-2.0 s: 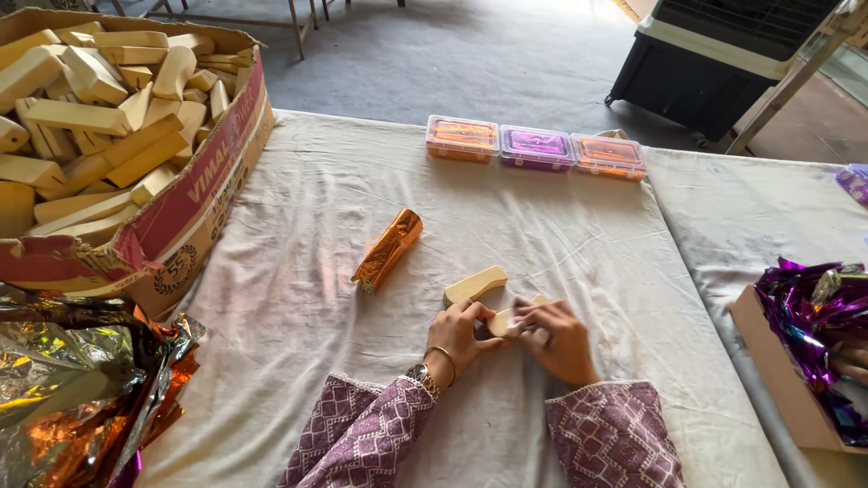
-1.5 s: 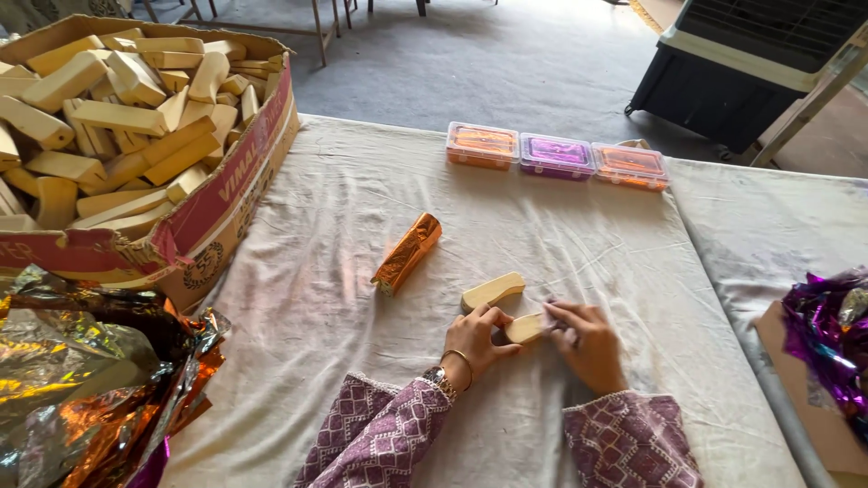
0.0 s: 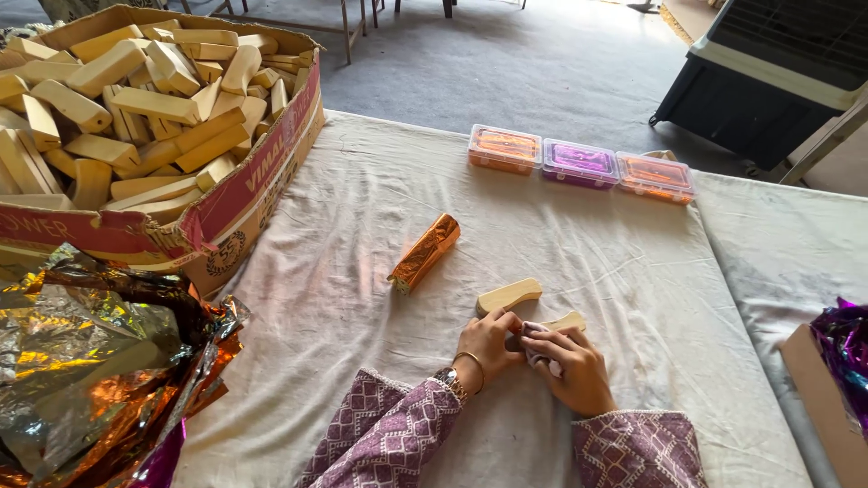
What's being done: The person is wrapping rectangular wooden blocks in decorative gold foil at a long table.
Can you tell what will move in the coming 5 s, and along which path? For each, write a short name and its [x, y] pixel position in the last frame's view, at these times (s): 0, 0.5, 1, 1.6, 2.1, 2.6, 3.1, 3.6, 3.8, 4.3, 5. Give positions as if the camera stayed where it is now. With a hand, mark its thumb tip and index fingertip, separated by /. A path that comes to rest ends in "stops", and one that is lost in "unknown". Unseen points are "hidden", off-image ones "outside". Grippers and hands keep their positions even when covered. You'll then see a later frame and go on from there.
pink cloth rag: [540, 348] [551, 342] [573, 336] [566, 340] [563, 350] [558, 349] [555, 351] [564, 342] [546, 348] [542, 345] [581, 330]
right hand: [540, 355]/[531, 337] [552, 345]/[544, 329] [569, 342]/[563, 321] [563, 345]/[553, 322] [559, 345]/[552, 324] [558, 343]/[551, 325] [557, 344]/[550, 325] [563, 340]/[553, 318] [548, 352]/[538, 329] [543, 349]/[534, 329] [576, 330]/[570, 315]

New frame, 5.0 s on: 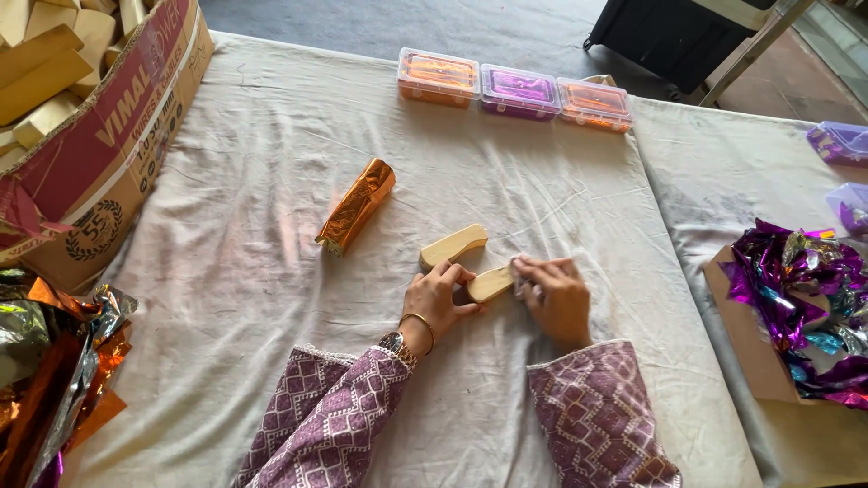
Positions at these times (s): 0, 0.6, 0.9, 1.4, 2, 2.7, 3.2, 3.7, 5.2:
pink cloth rag: [526, 281] [504, 294] [525, 282] [526, 285] [491, 298] [497, 302] [501, 293] [522, 289] [524, 302]
right hand: [521, 281]/[515, 266] [500, 289]/[499, 275] [516, 280]/[509, 267] [522, 279]/[518, 269] [504, 298]/[487, 282] [493, 309]/[481, 288] [498, 299]/[489, 279] [519, 295]/[506, 271] [679, 266]/[683, 233]

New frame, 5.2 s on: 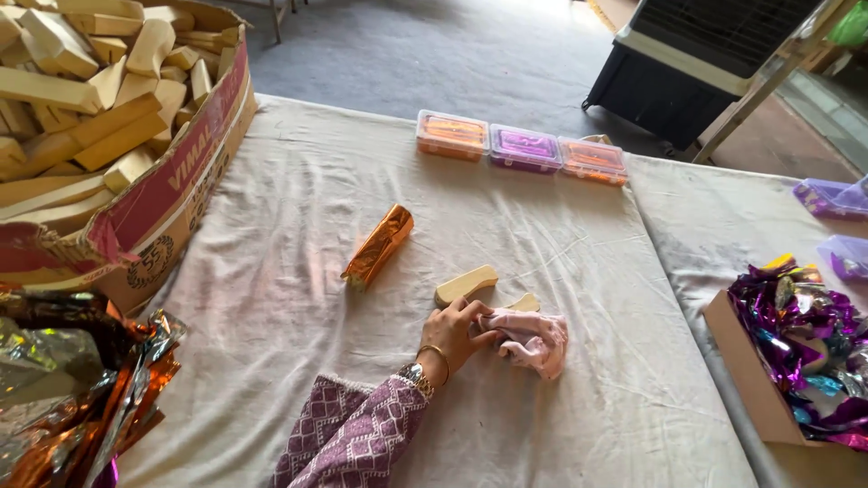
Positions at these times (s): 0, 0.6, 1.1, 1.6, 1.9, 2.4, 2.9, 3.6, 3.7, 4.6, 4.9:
pink cloth rag: [532, 339] [532, 339] [527, 320] [526, 318] [530, 313] [520, 315] [507, 325] [521, 323] [528, 314] [525, 317] [522, 320]
left hand: [497, 333]/[486, 314] [496, 330]/[484, 310] [491, 340]/[482, 307] [490, 337]/[480, 310] [488, 338]/[477, 312] [489, 339]/[476, 313] [488, 337]/[473, 312] [489, 338]/[475, 314] [494, 339]/[478, 313] [482, 325]/[472, 283] [483, 325]/[473, 285]

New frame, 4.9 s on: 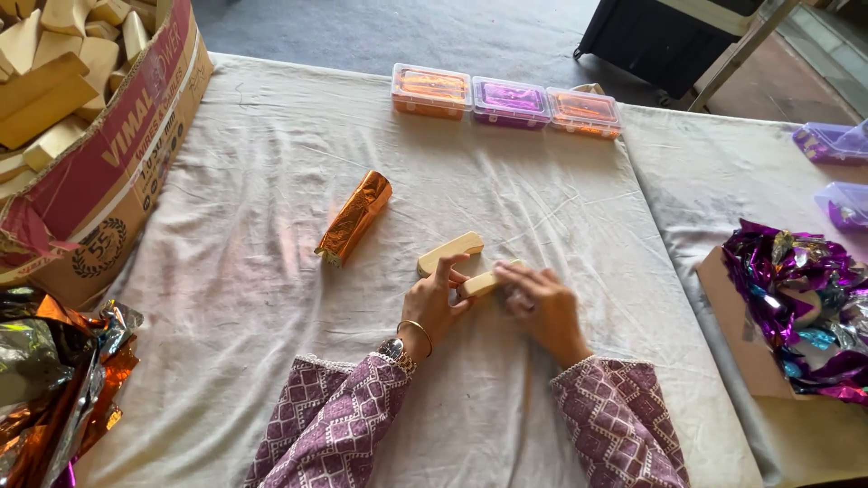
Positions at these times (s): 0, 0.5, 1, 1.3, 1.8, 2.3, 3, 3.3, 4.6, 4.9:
pink cloth rag: [513, 290] [510, 298] [511, 301] [511, 302] [499, 307] [498, 313] [502, 311] [518, 299] [518, 297] [492, 316]
left hand: [472, 296]/[461, 255] [470, 307]/[471, 250] [455, 267]/[446, 266] [482, 287]/[468, 270] [473, 303]/[465, 254] [476, 305]/[462, 257] [475, 305]/[458, 254] [472, 309]/[459, 251] [478, 308]/[467, 262] [475, 309]/[465, 265]
right hand: [507, 303]/[487, 276] [505, 306]/[492, 270] [504, 306]/[492, 273] [505, 306]/[494, 273] [495, 319]/[478, 287] [493, 323]/[474, 294] [495, 322]/[475, 293] [512, 310]/[496, 283] [505, 307]/[491, 283] [490, 314]/[475, 297]

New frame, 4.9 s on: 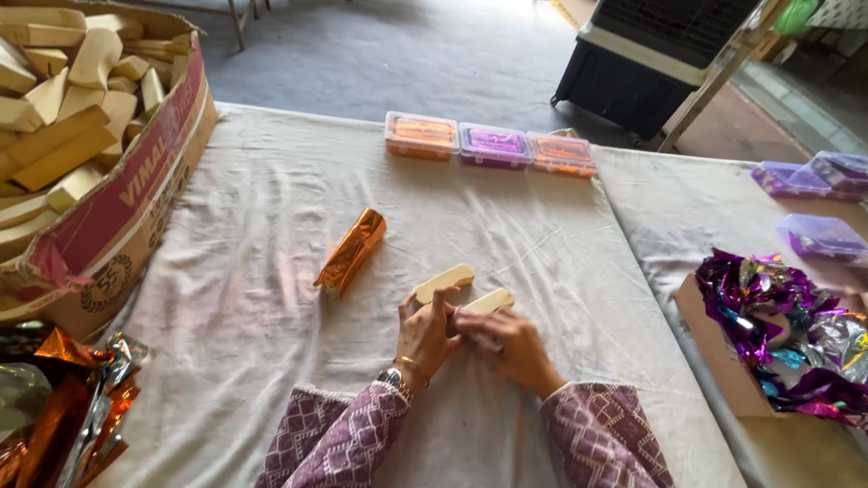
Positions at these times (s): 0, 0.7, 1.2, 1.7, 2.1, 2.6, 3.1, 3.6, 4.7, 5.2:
pink cloth rag: [480, 338] [506, 312] [490, 316] [476, 333] [489, 319] [476, 329] [478, 326] [474, 333] [500, 316] [501, 311]
right hand: [478, 335]/[462, 319] [503, 316]/[494, 288] [489, 320]/[478, 298] [480, 329]/[468, 303] [489, 319]/[477, 295] [479, 324]/[468, 304] [478, 325]/[465, 300] [473, 326]/[461, 305] [490, 316]/[474, 300] [493, 314]/[479, 295]

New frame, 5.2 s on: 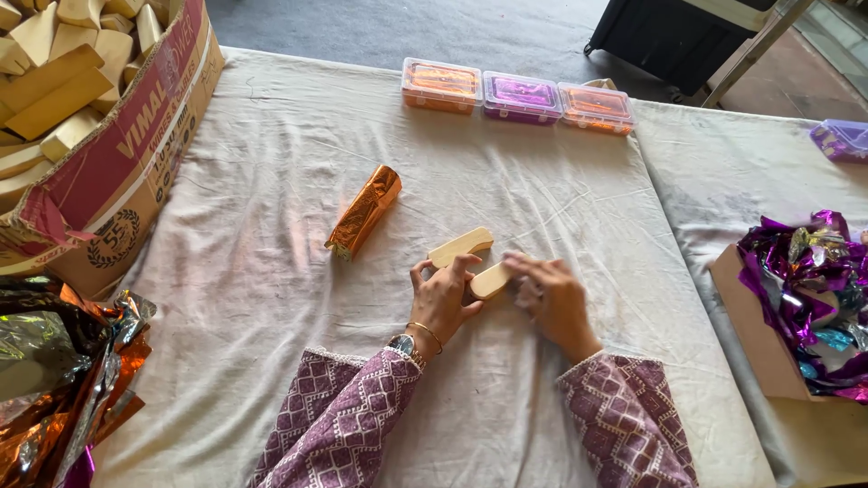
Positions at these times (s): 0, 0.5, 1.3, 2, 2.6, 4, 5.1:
pink cloth rag: [523, 285] [521, 283] [498, 305] [512, 300] [494, 302] [504, 297] [528, 288]
right hand: [515, 288]/[501, 267] [507, 285]/[497, 264] [494, 300]/[476, 283] [508, 291]/[499, 268] [494, 301]/[476, 278] [503, 301]/[481, 278] [525, 290]/[511, 261]

